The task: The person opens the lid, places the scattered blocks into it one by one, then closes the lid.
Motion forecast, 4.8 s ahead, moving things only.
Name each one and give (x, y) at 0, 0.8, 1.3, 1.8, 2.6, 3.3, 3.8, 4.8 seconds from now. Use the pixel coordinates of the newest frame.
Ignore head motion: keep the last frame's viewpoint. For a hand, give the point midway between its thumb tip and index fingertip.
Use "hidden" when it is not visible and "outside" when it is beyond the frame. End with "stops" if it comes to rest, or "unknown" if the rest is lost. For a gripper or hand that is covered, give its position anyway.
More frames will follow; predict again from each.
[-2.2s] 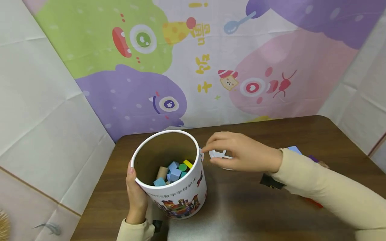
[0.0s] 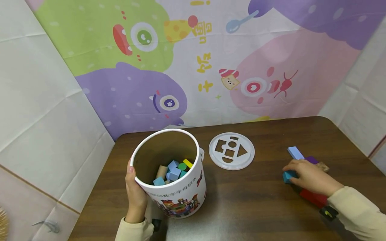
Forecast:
teal cube block: (289, 177) (270, 159) (248, 144) (218, 139) (169, 151) (171, 178) stops
right hand: (278, 173) (261, 155) (241, 143) (211, 137) (165, 149) (162, 154) (196, 145) (284, 171)

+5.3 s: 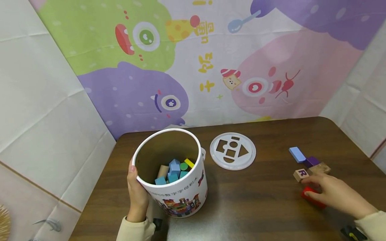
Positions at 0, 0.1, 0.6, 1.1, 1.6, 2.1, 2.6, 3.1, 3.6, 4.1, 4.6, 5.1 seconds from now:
red rectangular block: (313, 197) (313, 196) (313, 195) (312, 194) (300, 175) (281, 155) (257, 136) (219, 130) (181, 138) (164, 155) (172, 177) (172, 177)
right hand: (295, 185) (296, 187) (299, 188) (301, 187) (287, 170) (270, 153) (248, 136) (211, 130) (177, 138) (161, 152) (165, 155) (188, 144)

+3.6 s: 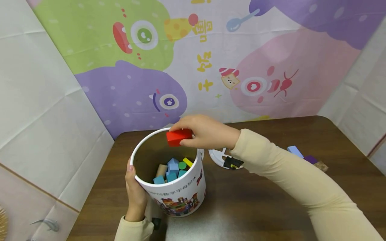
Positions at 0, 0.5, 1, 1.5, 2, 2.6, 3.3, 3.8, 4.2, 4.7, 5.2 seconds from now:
red rectangular block: (179, 137) (162, 154) (171, 176) stops
wooden cube with purple letter R: (299, 174) (299, 174) (299, 174) (299, 174) (299, 174) (299, 174) (299, 174) (299, 174) (298, 172) (285, 154) (255, 138)
right hand: (175, 137) (159, 152) (163, 154) (186, 143) (222, 142) (264, 151) (294, 165) (288, 168) (288, 168) (275, 150) (247, 138)

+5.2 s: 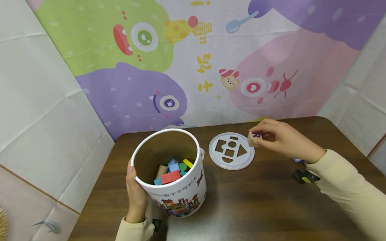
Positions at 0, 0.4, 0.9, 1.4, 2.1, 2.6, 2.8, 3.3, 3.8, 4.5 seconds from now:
wooden cube with purple letter R: (255, 138) (218, 134) (179, 146) (168, 158) hidden hidden hidden hidden hidden hidden
right hand: (247, 138) (213, 135) (176, 146) (165, 157) (169, 155) (200, 143) (222, 144) (265, 147) (287, 149) (303, 164)

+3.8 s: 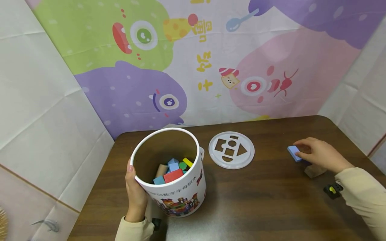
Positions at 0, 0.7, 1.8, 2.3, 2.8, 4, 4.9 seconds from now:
plain wooden rectangular block: (314, 171) (313, 170) (312, 168) (308, 159) (290, 145) (208, 133) (163, 156)
right hand: (287, 148) (304, 163) (305, 164) (303, 155) (287, 142) (208, 132) (165, 153)

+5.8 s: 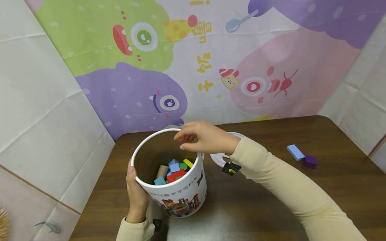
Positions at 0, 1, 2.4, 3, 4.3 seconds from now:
purple cube block: (311, 161) hidden (311, 161) (311, 160) (253, 135)
right hand: (177, 144) (248, 136) (302, 160) (302, 157) (246, 134)

